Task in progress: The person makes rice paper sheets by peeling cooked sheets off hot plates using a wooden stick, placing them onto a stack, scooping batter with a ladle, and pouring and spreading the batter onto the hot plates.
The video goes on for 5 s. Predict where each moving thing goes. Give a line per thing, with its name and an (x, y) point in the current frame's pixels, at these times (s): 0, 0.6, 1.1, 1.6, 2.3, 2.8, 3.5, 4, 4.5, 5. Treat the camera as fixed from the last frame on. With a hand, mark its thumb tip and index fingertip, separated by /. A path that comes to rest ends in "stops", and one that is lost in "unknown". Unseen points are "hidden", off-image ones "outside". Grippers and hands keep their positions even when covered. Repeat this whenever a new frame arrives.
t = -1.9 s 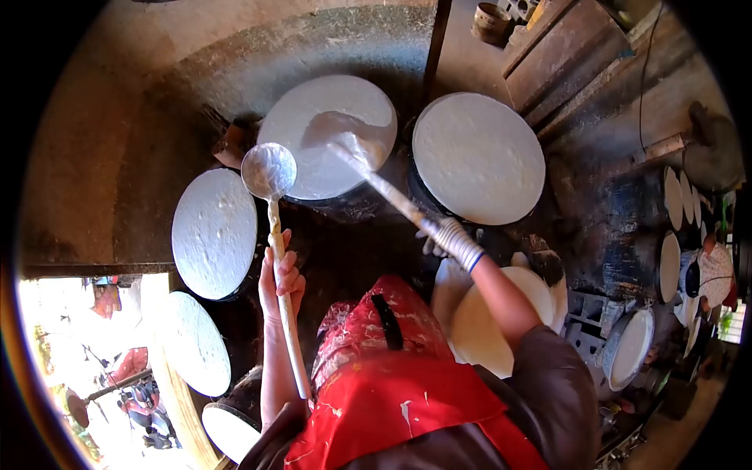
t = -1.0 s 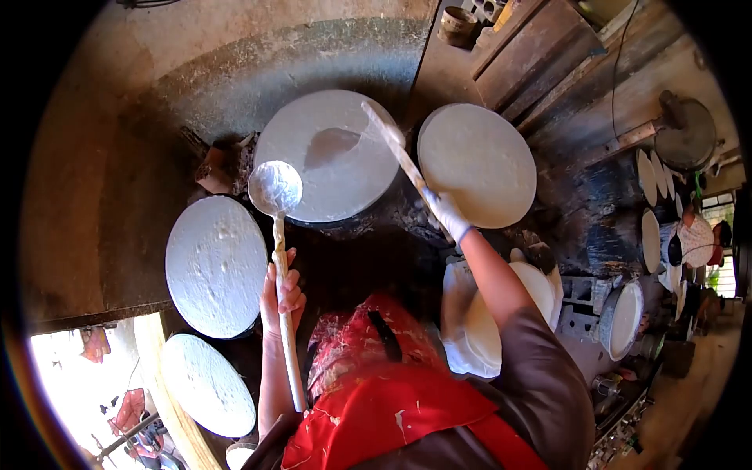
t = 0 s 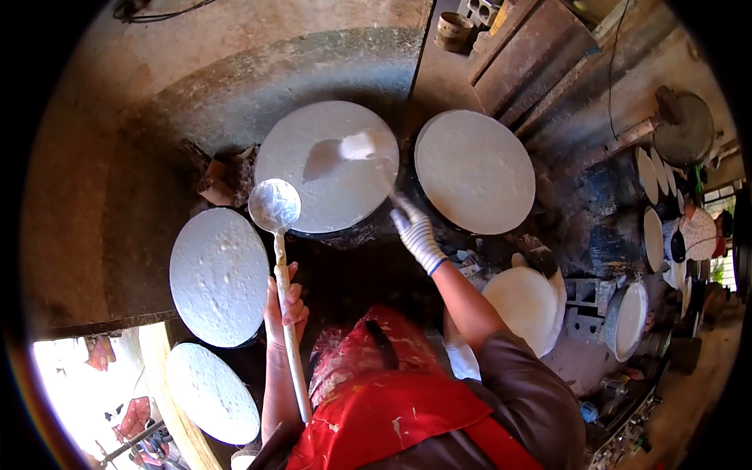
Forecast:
long-handled metal ladle: (282, 268) (279, 275) (282, 275) (288, 264) (292, 268) (287, 236) (236, 225) (272, 262) (391, 275) (361, 351)
flat wooden stick: (390, 188) (366, 190) (334, 181) (357, 158) (361, 177) (381, 215) (324, 241) (396, 236) (500, 181) (473, 240)
left hand: (268, 279)/(292, 265) (264, 287)/(290, 272) (265, 286)/(293, 271) (274, 277)/(300, 261) (281, 274)/(301, 259) (284, 226)/(292, 230) (230, 209)/(242, 203) (258, 272)/(282, 257) (381, 287)/(398, 277) (359, 363)/(370, 349)
right hand: (395, 212)/(398, 196) (391, 236)/(389, 219) (364, 214)/(360, 198) (379, 199)/(379, 186) (397, 213)/(393, 198) (414, 247)/(406, 242) (342, 283)/(342, 265) (399, 282)/(409, 264) (493, 233)/(492, 234) (466, 298)/(465, 303)

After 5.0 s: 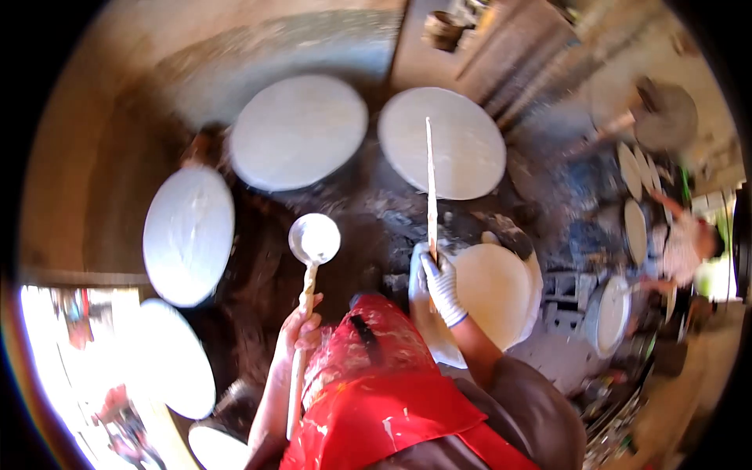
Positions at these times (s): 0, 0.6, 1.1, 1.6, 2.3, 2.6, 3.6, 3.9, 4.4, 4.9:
long-handled metal ladle: (307, 296) (295, 342) (331, 291) (358, 250) (342, 198) (347, 170) (333, 178) (306, 218) (355, 235) (406, 268)
flat wooden stick: (431, 194) (354, 244) (308, 248) (335, 251) (321, 190) (327, 167) (311, 178) (286, 222) (336, 246) (395, 285)
round white rice paper sheet: (443, 143) (443, 143) (443, 143) (443, 143) (443, 143) (443, 142) (450, 134) (466, 140) (561, 240) (491, 297)
left hand: (303, 308)/(318, 296) (299, 355)/(307, 341) (335, 303)/(338, 288) (364, 268)/(362, 253) (339, 210)/(349, 207) (345, 181)/(352, 181) (331, 191)/(338, 189) (299, 234)/(315, 226) (346, 255)/(359, 244) (404, 285)/(407, 273)
right hand: (424, 255)/(423, 261) (375, 304)/(373, 307) (369, 311)/(368, 315) (456, 208)/(450, 216) (503, 182)/(511, 186) (497, 165)/(505, 169) (495, 151)/(495, 153) (519, 169)/(517, 170) (564, 271)/(562, 268) (459, 319)/(474, 304)

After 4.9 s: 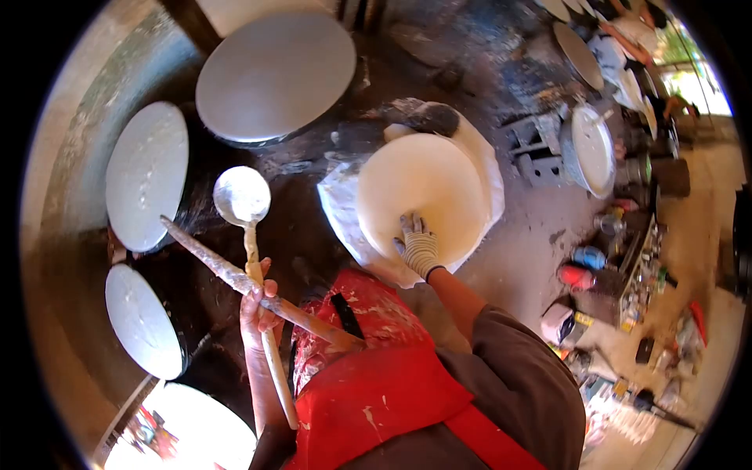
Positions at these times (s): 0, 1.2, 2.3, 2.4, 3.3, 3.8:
long-handled metal ladle: (253, 263) (384, 409) (388, 450) (397, 458) (364, 443) (254, 257)
flat wooden stick: (251, 288) (364, 437) outside outside (314, 447) (263, 189)
left hand: (253, 288)/(265, 262) (378, 412)/(382, 408) (385, 455)/(383, 448) (398, 460)/(393, 453) (368, 446)/(364, 436) (259, 270)/(270, 254)
right hand: (397, 242)/(405, 217) (363, 431)/(359, 428) (357, 450)/(352, 464) (359, 454)/(354, 465) (334, 418)/(319, 421) (369, 230)/(346, 211)

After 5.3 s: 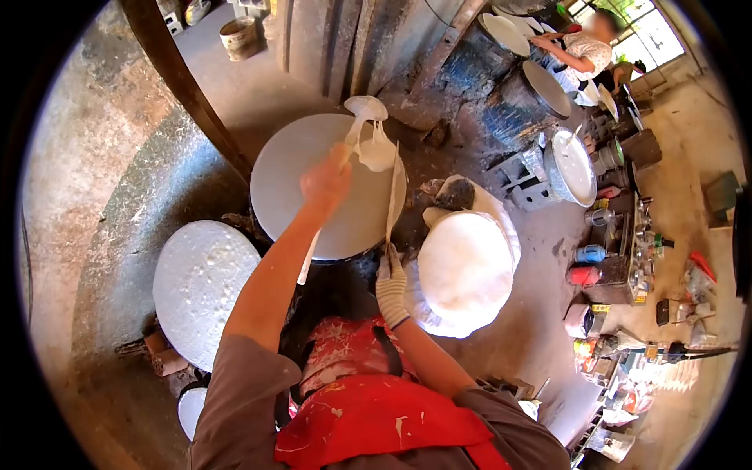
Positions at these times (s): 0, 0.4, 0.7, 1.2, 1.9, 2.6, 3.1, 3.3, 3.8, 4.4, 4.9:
long-handled metal ladle: (341, 159) (298, 180) (293, 186) (283, 201) (274, 222) (274, 260) (276, 268) (278, 275) (279, 290) (283, 295) (321, 301)
flat wooden stick: (392, 200) (381, 174) (355, 169) (344, 170) (348, 177) (329, 173) (325, 192) (350, 136) (339, 197) (337, 191) (367, 235)
left hand: (346, 167)/(340, 146) (306, 180)/(300, 164) (300, 182)/(292, 169) (290, 199)/(283, 191) (279, 212)/(280, 212) (272, 249)/(276, 253) (276, 262)/(278, 263) (273, 268)/(279, 267) (277, 285)/(280, 282) (282, 292)/(285, 288) (327, 301)/(328, 295)
right hand: (384, 259)/(389, 246) (370, 215)/(374, 206) (355, 215)/(360, 204) (356, 214)/(355, 207) (377, 200)/(373, 193) (375, 195)/(367, 190) (384, 205)/(375, 197) (391, 160)/(385, 156) (400, 187)/(390, 182) (393, 193)/(383, 186) (420, 254)/(412, 244)

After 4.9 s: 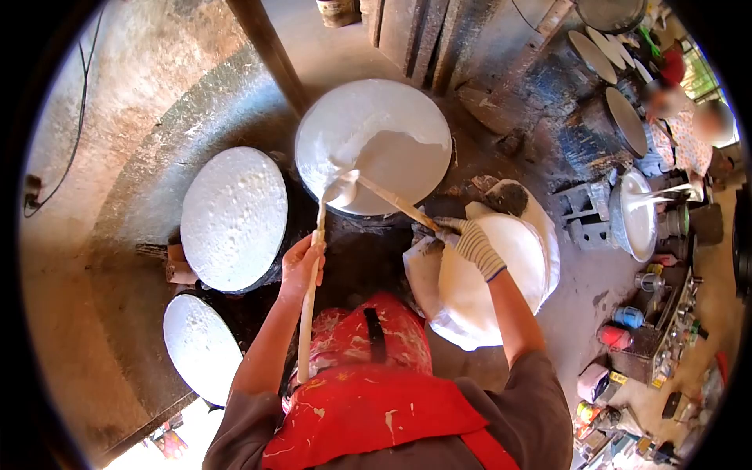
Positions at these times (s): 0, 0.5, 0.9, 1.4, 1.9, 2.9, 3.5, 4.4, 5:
long-handled metal ladle: (318, 241) (258, 252) (272, 272) (297, 266) (332, 267) (353, 272) (324, 284) (318, 286) (335, 262)
flat wooden stick: (392, 199) (312, 225) (393, 232) (399, 216) (445, 185) (451, 189) (454, 151) (406, 174) (420, 166)
left hand: (323, 243)/(328, 239) (256, 264)/(270, 243) (262, 277)/(281, 265) (286, 269)/(308, 259) (319, 274)/(341, 260) (351, 285)/(363, 265) (320, 298)/(335, 279) (304, 297)/(329, 282) (321, 266)/(344, 256)
right hand: (440, 235)/(437, 222) (315, 246)/(312, 251) (400, 273)/(393, 280) (412, 268)/(404, 272) (474, 217)/(470, 232) (489, 224)/(485, 236) (474, 197)/(471, 174) (425, 212)/(426, 196) (434, 203)/(432, 189)

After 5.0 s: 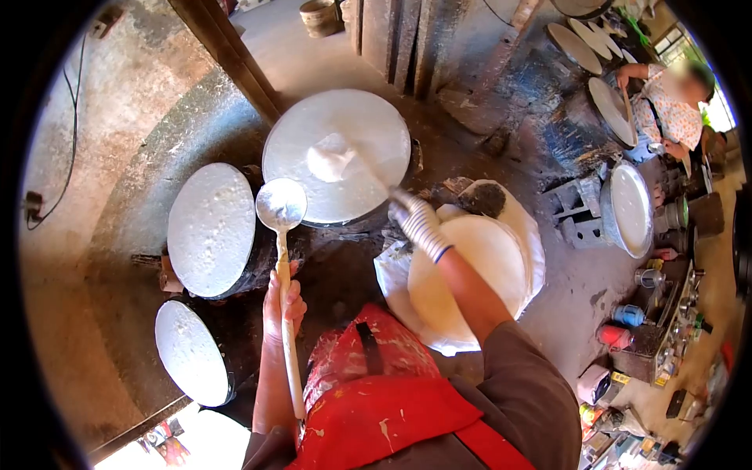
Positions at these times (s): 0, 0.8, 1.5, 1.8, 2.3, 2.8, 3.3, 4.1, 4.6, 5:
long-handled metal ladle: (283, 268) (311, 239) (264, 327) (273, 388) outside outside outside outside outside outside
flat wooden stick: (374, 172) (357, 224) (361, 186) (240, 242) (265, 462) outside outside outside outside outside
left hand: (269, 272)/(293, 262) (307, 215)/(315, 223) (256, 334)/(271, 321) (270, 388)/(276, 376) outside/(336, 467) outside outside/(387, 469) outside outside outside
right hand: (390, 208)/(388, 194) (378, 250)/(369, 246) (384, 233)/(383, 219) (291, 279)/(284, 260) (291, 459)/(290, 454) outside outside outside outside outside

